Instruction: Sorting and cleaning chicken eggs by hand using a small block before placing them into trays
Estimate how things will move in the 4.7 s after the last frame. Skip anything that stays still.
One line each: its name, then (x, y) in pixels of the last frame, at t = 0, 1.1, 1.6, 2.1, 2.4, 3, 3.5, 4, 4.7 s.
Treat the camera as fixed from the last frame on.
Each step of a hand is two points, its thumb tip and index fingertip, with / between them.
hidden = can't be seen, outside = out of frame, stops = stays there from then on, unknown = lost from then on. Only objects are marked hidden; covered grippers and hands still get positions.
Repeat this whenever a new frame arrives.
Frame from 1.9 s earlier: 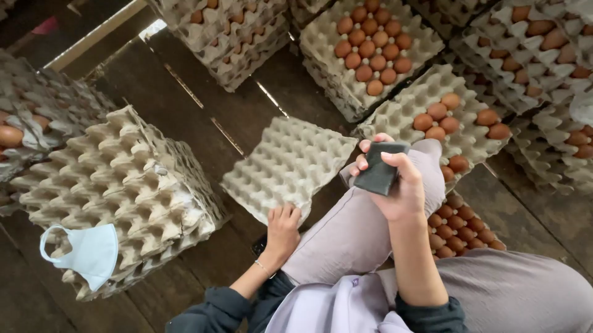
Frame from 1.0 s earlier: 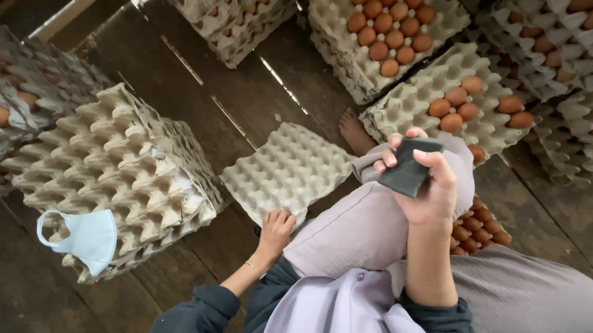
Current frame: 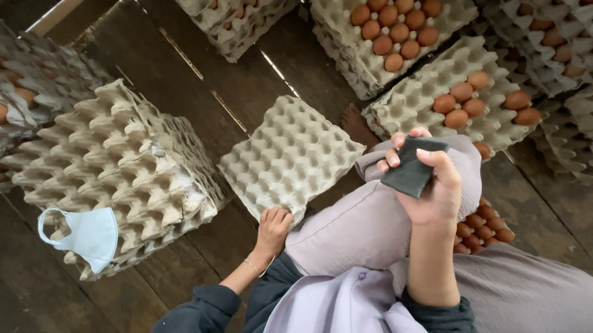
empty gray cardboard egg tray: (290, 158) (368, 109) outside outside (583, 220) (543, 217) (554, 223) (576, 212) (512, 223)
small dark cleaning block: (412, 166) (493, 222) (563, 282) (523, 257) (500, 255) (500, 278) (511, 289) (571, 297) (466, 259)
left hand: (296, 218)/(291, 221) (339, 200)/(318, 200) (498, 224)/outside (576, 210)/(565, 192) (537, 189)/(507, 177) (522, 178)/(491, 167) (533, 168)/(506, 181) (519, 203)/(500, 195) (480, 229)/(470, 224)
right hand: (421, 156)/(415, 132) (501, 209)/(515, 185) (588, 260)/(574, 252) (574, 256)/(548, 250) (537, 252)/(524, 254) (523, 273)/(516, 273) (536, 275)/(534, 277) (572, 273)/(575, 280) (497, 256)/(472, 274)

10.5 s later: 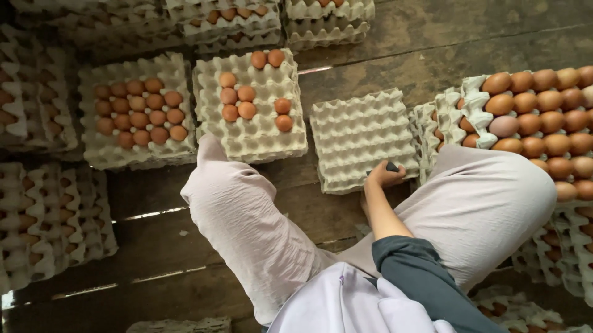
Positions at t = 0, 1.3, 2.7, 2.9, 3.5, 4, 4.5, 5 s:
empty gray cardboard egg tray: (363, 137) (330, 163) stops
small dark cleaning block: (387, 167) (292, 142) (240, 115) (216, 128) (192, 179) (211, 147) (232, 121) (229, 134)
brown egg: (246, 110) (246, 110) (216, 112) (196, 126) (214, 128) (229, 130) (239, 127) (255, 132)
left hand: (124, 326)/(130, 307) (149, 234)/(152, 216) (198, 133)/(196, 136) (184, 124)/(185, 125) (182, 136)/(204, 132) (195, 128)/(212, 128) (208, 122)/(219, 124) (229, 123)/(234, 124)
right hand: (386, 161)/(400, 164) (283, 136)/(284, 129) (217, 122)/(207, 105) (199, 141)/(173, 128) (191, 177)/(170, 168) (209, 153)/(191, 128) (231, 122)/(212, 105) (230, 140)/(207, 122)

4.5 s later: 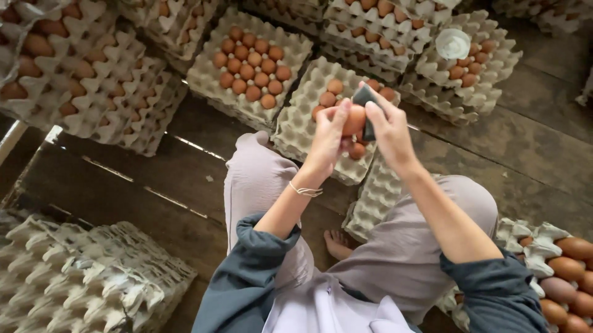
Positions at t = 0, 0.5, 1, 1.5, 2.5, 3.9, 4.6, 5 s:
small dark cleaning block: (367, 109) (363, 116) (352, 129) (365, 121) (357, 132) (369, 123) (362, 122) (370, 117)
brown egg: (351, 119) (353, 133) (346, 110) (349, 115) hidden (346, 112) (340, 113) (356, 130)
left hand: (349, 97)/(346, 106) (353, 110)/(350, 115) (337, 107)/(354, 104) (362, 109)/(342, 105) (348, 108)/(360, 115) (351, 97)/(347, 104) (346, 98)/(341, 106) (360, 108)/(368, 108)
right hand: (367, 109)/(361, 87) (359, 121)/(353, 97) (346, 130)/(351, 100) (363, 115)/(359, 95) (351, 130)/(352, 103) (363, 120)/(362, 94) (354, 122)/(355, 93) (365, 118)/(361, 90)

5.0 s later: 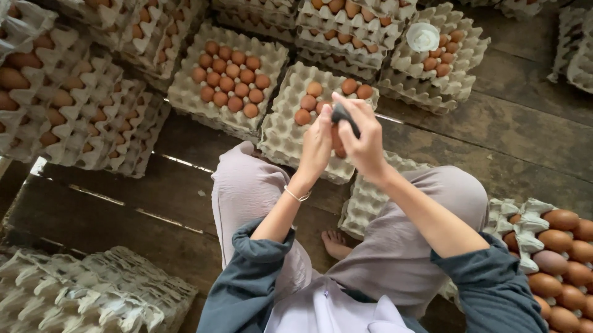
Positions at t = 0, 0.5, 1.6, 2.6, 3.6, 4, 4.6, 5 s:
small dark cleaning block: (344, 119) (338, 124) (337, 120) (343, 113) (350, 115) (358, 109) (351, 111) (342, 119)
brown egg: (335, 133) (323, 121) hidden (334, 129) (334, 120) (328, 114) (335, 118) (331, 123)
left hand: (333, 112)/(343, 111) (313, 102)/(322, 111) (327, 108)/(340, 113) (331, 105)/(337, 118) (341, 107)/(333, 112) (314, 95)/(329, 108) (328, 99)/(326, 105) (328, 97)/(336, 109)
right hand: (340, 121)/(332, 95) (331, 126)/(331, 97) (334, 120)/(330, 94) (341, 113)/(335, 89) (347, 110)/(337, 90) (352, 107)/(354, 78) (348, 109)/(342, 86) (338, 118)/(333, 94)

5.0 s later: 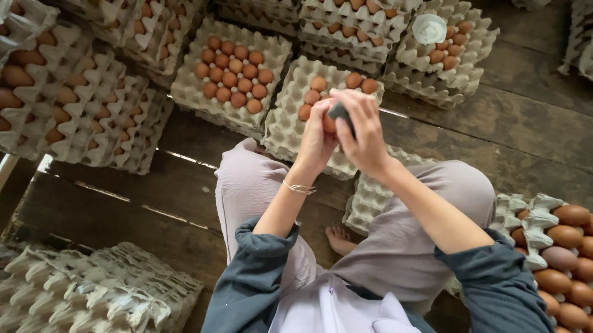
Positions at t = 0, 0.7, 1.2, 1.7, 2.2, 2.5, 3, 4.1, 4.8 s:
small dark cleaning block: (341, 116) (370, 120) (438, 166) (430, 184) (419, 174) (399, 192) (395, 191) hidden (331, 115)
brown egg: (330, 120) (354, 119) (390, 137) (410, 160) (412, 168) (396, 189) stops
left hand: (326, 94)/(334, 106) (351, 98)/(360, 106) (383, 114)/(389, 126) (402, 137)/(392, 142) (367, 131)/(362, 130) (338, 122)/(334, 118) (308, 120)/(301, 114) (283, 117)/(277, 114) (297, 120)/(293, 116)
right hand: (336, 114)/(331, 90) (364, 121)/(363, 98) (413, 149)/(420, 127) (406, 170)/(413, 144) (403, 167)/(414, 166) (393, 188)/(403, 188) (388, 192)/(401, 188) (319, 112)/(322, 99) (320, 124)/(325, 107)

